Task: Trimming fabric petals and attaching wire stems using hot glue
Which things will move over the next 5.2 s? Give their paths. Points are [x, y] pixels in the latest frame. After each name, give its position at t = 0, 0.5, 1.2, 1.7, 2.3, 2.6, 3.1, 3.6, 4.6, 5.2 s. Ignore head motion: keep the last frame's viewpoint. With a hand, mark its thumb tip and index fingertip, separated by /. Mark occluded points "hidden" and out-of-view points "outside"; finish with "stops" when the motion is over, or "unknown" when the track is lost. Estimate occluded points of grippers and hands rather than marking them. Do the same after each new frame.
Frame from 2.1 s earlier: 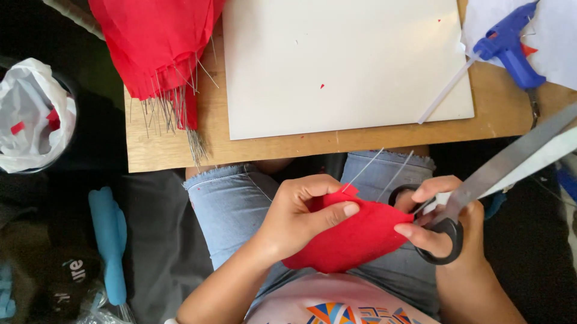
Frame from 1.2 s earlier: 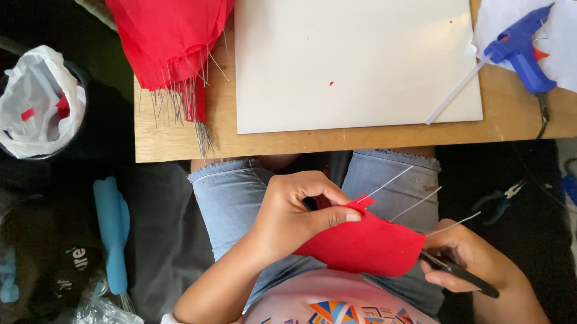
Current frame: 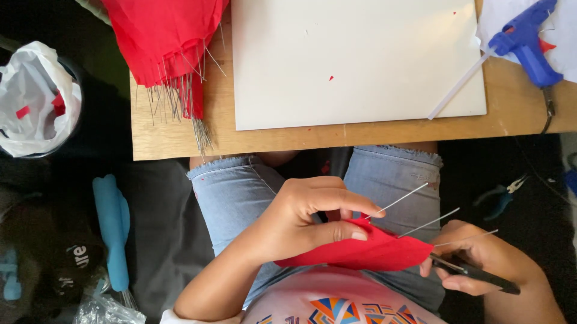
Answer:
red fabric petal with wire stems: [361, 250] [366, 254] [357, 256] [359, 249] [369, 216] [355, 185] [375, 188] [364, 201] [271, 180] [269, 172]
black-handled scissors: [448, 265] [446, 271] [410, 261] [408, 254] [466, 157] [474, 148] [473, 145] [488, 177] [453, 248] [453, 253]
left hand: [366, 236]/[379, 212] [368, 237]/[366, 225] [358, 235]/[360, 224] [370, 231]/[373, 223] [374, 174]/[387, 142] [372, 138]/[367, 109] [359, 106]/[356, 74] [392, 171]/[391, 160] [395, 231]/[413, 160] [394, 234]/[414, 147]
right hand: [446, 283]/[426, 279] [457, 296]/[429, 290] [426, 312]/[418, 286] [435, 311]/[408, 274] [449, 202]/[425, 169] [399, 174]/[424, 153] [398, 178]/[421, 153] [414, 207]/[434, 183] [470, 278]/[442, 257] [467, 279]/[444, 268]

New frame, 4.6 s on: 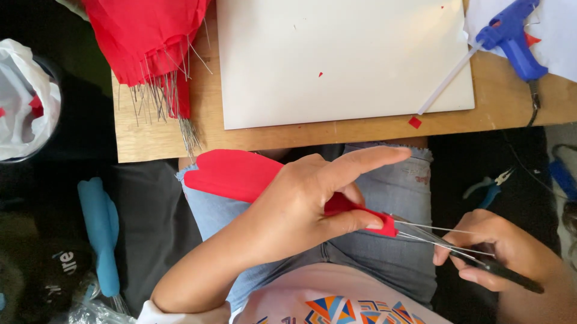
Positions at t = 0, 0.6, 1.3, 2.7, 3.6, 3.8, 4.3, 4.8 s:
red fabric petal with wire stems: [257, 180] [255, 173] [256, 166] [259, 164] [260, 169] [260, 169] [265, 169] [303, 202]
black-handled scissors: [442, 242] [441, 246] [438, 240] [440, 240] [442, 241] [442, 242] [435, 236] [464, 161]
left hand: [384, 229]/[400, 157] [383, 231]/[401, 143] [377, 222]/[397, 146] [383, 227]/[400, 158] [386, 221]/[397, 155] [388, 223]/[399, 155] [391, 222]/[400, 150] [345, 171]/[349, 121]
right hand: [458, 272]/[431, 251] [456, 272]/[433, 262] [454, 265]/[437, 253] [455, 263]/[436, 253] [453, 270]/[437, 258] [451, 271]/[433, 257] [444, 262]/[437, 253] [444, 191]/[437, 173]

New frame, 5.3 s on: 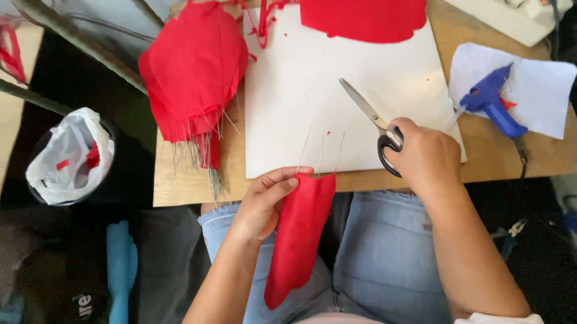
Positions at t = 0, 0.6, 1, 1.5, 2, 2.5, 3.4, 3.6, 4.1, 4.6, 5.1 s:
red fabric petal with wire stems: [298, 236] [277, 236] [197, 22] [193, 75] stops
black-handled scissors: [379, 121] [388, 73] [390, 67] [387, 67] [346, 39] [253, 5] [268, 10] stops
red scalloped fabric petal: [363, 18] [363, 18] [363, 18] [363, 18] [363, 18] [363, 18] [363, 18] [362, 13] [351, 46] [338, 82] [324, 123]
red scalloped fabric petal: [363, 18] [363, 18] [363, 18] [363, 18] [363, 18] [363, 18] [363, 18] [362, 14] [351, 48] [338, 85] [325, 123]
left hand: [296, 181]/[307, 170] [268, 184]/[278, 192] [72, 19]/outside [168, 144]/[154, 118] [212, 161]/[199, 131] [211, 98]/[215, 49] [288, 136]/[282, 97] [346, 158]/[331, 113] [377, 61]/[367, 31] [289, 20]/[337, 14] [283, 129]/[288, 120]
right hand: [387, 149]/[396, 128] [405, 89]/[404, 77] [409, 90]/[410, 69] [408, 89]/[406, 67] [375, 69]/[374, 53] [280, 27]/[282, 19] [392, 19]/outside [405, 16]/outside unknown

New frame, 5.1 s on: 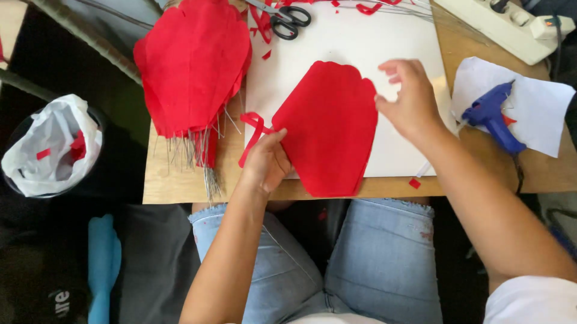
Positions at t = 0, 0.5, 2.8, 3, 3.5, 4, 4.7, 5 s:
red scalloped fabric petal: [329, 126] [321, 120] [322, 128] [324, 135] [344, 100] [351, 103] stops
red scalloped fabric petal: [329, 126] [324, 121] outside [255, 23] stops
narrow red fabric strip: [252, 131] [255, 149] stops
left hand: [286, 129]/[292, 120] [287, 185]/[292, 146] [307, 176]/[303, 155] [306, 180]/[296, 156] [285, 168]/[279, 148] [375, 124]/[365, 85] [375, 106]/[363, 71] [369, 109]/[356, 75]
right hand: [377, 100]/[379, 75] [313, 193]/[317, 181] outside [279, 67]/[277, 51] [360, 100]/[367, 67] [387, 103]/[390, 67] [468, 17]/[463, 17] [471, 16]/[461, 20]

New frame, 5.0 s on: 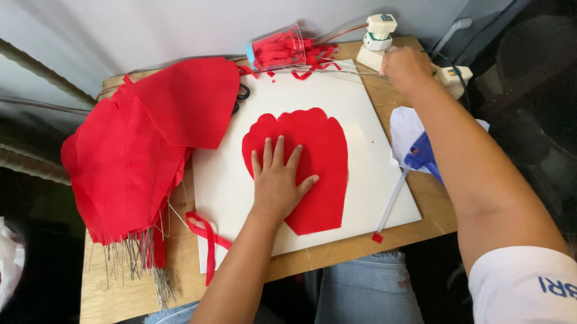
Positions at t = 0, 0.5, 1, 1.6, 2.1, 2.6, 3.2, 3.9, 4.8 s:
thin metal wire: [347, 71] [417, 51] [286, 199] [261, 220] [274, 210] [266, 214] [261, 222] [258, 224] [271, 218]
left hand: [317, 176]/[298, 145] [316, 175]/[299, 145] [318, 248]/[317, 238] [306, 279]/[309, 282] [303, 260]/[300, 253] [306, 261]/[302, 255] [307, 263]/[302, 256] [293, 254]/[288, 248] [295, 251]/[291, 242]
right hand: [389, 74]/[383, 77] [473, 55]/[460, 58] [337, 263]/[335, 258] [326, 300]/[321, 294] [325, 292]/[316, 282] [326, 284]/[320, 275] [329, 283]/[325, 275] [324, 283]/[317, 272] [324, 298]/[310, 294]

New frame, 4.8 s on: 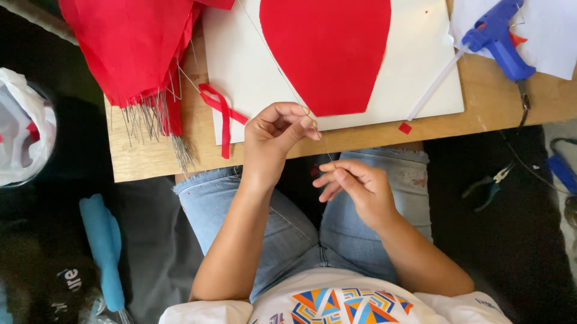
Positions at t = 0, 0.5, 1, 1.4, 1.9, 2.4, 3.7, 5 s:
thin metal wire: [288, 83] [392, 142] [385, 143] [379, 152] [375, 152] [373, 154] [366, 154] [369, 156]
left hand: [311, 120]/[308, 110] [338, 213]/[346, 205] [357, 197]/[366, 189] [346, 192]/[351, 185] [341, 189]/[342, 181] [345, 191]/[352, 184] [350, 176]/[355, 176] [348, 188]/[354, 183]
right hand: [337, 173]/[323, 169] [438, 90]/[413, 90] [409, 106]/[392, 120] [398, 116]/[387, 132] [399, 117]/[390, 129] [393, 117]/[386, 126] [389, 125]/[383, 133] [394, 116]/[384, 128]

